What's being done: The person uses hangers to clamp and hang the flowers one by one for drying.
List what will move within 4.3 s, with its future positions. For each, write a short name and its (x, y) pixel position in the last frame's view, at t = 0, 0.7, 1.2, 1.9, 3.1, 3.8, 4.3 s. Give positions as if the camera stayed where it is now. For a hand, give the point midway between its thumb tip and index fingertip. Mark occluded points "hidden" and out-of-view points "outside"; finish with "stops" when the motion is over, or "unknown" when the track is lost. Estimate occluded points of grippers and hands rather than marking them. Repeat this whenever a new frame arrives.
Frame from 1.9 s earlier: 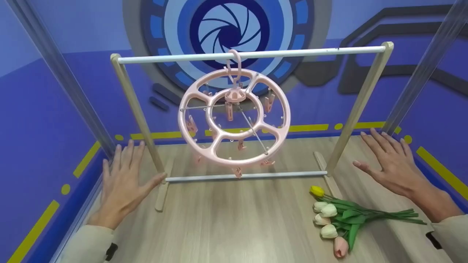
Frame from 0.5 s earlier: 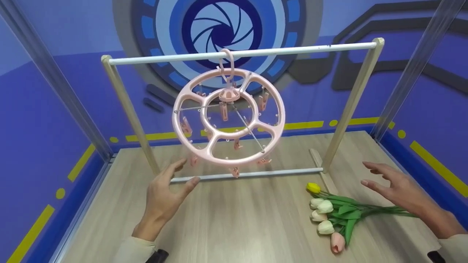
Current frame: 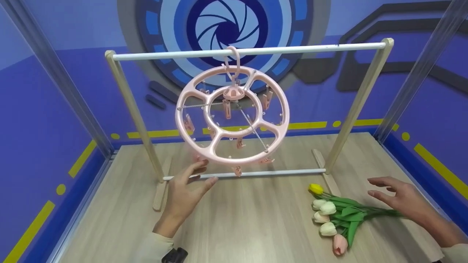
white tulip: (366, 210) (366, 210) (367, 209) (365, 203) (322, 190) (307, 188) (294, 187)
left hand: (215, 173) (238, 175) (243, 174) (236, 175) (240, 177) (238, 177) (244, 176)
right hand: (368, 188) (370, 200) (372, 210) (376, 206) (343, 191) (327, 187) (313, 185)

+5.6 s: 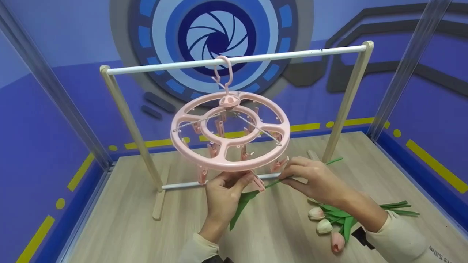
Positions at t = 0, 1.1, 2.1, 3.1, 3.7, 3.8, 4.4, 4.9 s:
pink round clip hanger: (230, 129) (233, 129) (232, 127) (235, 124) (237, 123) (237, 123) (237, 123) (224, 121)
white tulip: (268, 186) (264, 187) (266, 190) (277, 183) (279, 182) (279, 182) (280, 181) (254, 178)
left hand: (254, 175) (257, 174) (256, 176) (208, 176) (219, 172) (220, 172) (223, 175) (224, 173)
right hand: (282, 184) (275, 187) (278, 188) (294, 181) (297, 180) (297, 180) (299, 179) (301, 178)

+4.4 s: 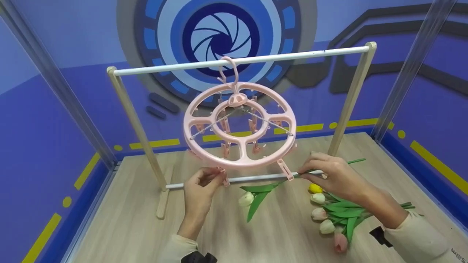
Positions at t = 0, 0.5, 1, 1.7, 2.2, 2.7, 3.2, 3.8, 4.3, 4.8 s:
pink round clip hanger: (240, 123) (227, 121) stops
white tulip: (283, 181) (258, 178) (267, 177) (269, 169) stops
white tulip: (358, 215) (358, 215) (358, 215) (358, 215) (358, 215) (358, 215) (358, 215) (358, 215) (369, 206) (375, 197)
left hand: (226, 175) (228, 173) (236, 176) stops
right hand: (302, 179) (304, 177) (311, 178) (340, 173) (354, 175) (364, 184) (373, 196) (376, 208) (376, 211) (378, 204)

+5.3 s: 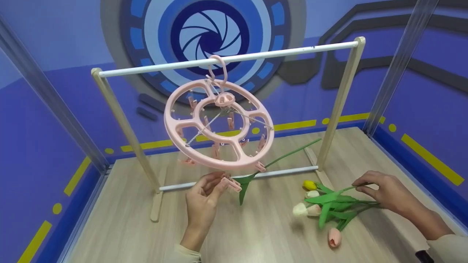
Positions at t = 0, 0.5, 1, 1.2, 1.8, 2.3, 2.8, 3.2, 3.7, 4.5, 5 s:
white tulip: (339, 192) (316, 189) (291, 188) (283, 188) (263, 188) (254, 188) (251, 187) (251, 188) (250, 189) (259, 186) (264, 184)
right hand: (356, 192) (335, 189) (312, 188) (304, 188) (280, 186) (269, 187) (265, 187) (265, 187) (265, 188) (275, 185) (282, 183)

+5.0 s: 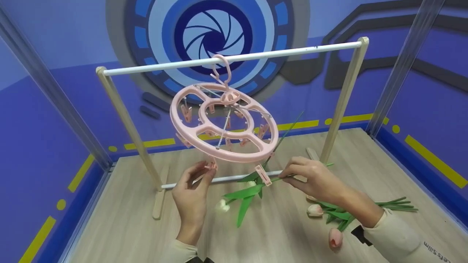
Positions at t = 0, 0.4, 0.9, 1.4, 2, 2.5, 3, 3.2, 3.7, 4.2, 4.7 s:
white tulip: (265, 183) (269, 180) (268, 179) (260, 172) (263, 170) stops
left hand: (212, 169) (215, 169) (216, 168) (226, 172) stops
right hand: (284, 183) (288, 182) (289, 180) (290, 179) (311, 168) (329, 170) (344, 176) (350, 180) (358, 194) (364, 205) (367, 207)

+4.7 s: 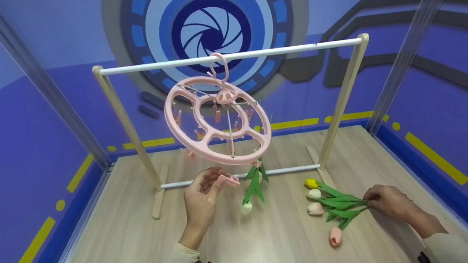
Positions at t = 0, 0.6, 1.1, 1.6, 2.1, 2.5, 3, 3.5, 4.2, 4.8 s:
white tulip: (354, 200) (349, 190) (334, 181) (315, 183) (298, 184) (285, 184) (271, 184) (262, 182) (254, 183) (254, 183)
left hand: (226, 175) (226, 175) (227, 175) (229, 176) (231, 176) (233, 175) (235, 175) (241, 175) (245, 174) (246, 174)
right hand: (368, 205) (364, 194) (349, 185) (331, 185) (312, 185) (299, 184) (284, 183) (273, 182) (265, 182) (262, 183)

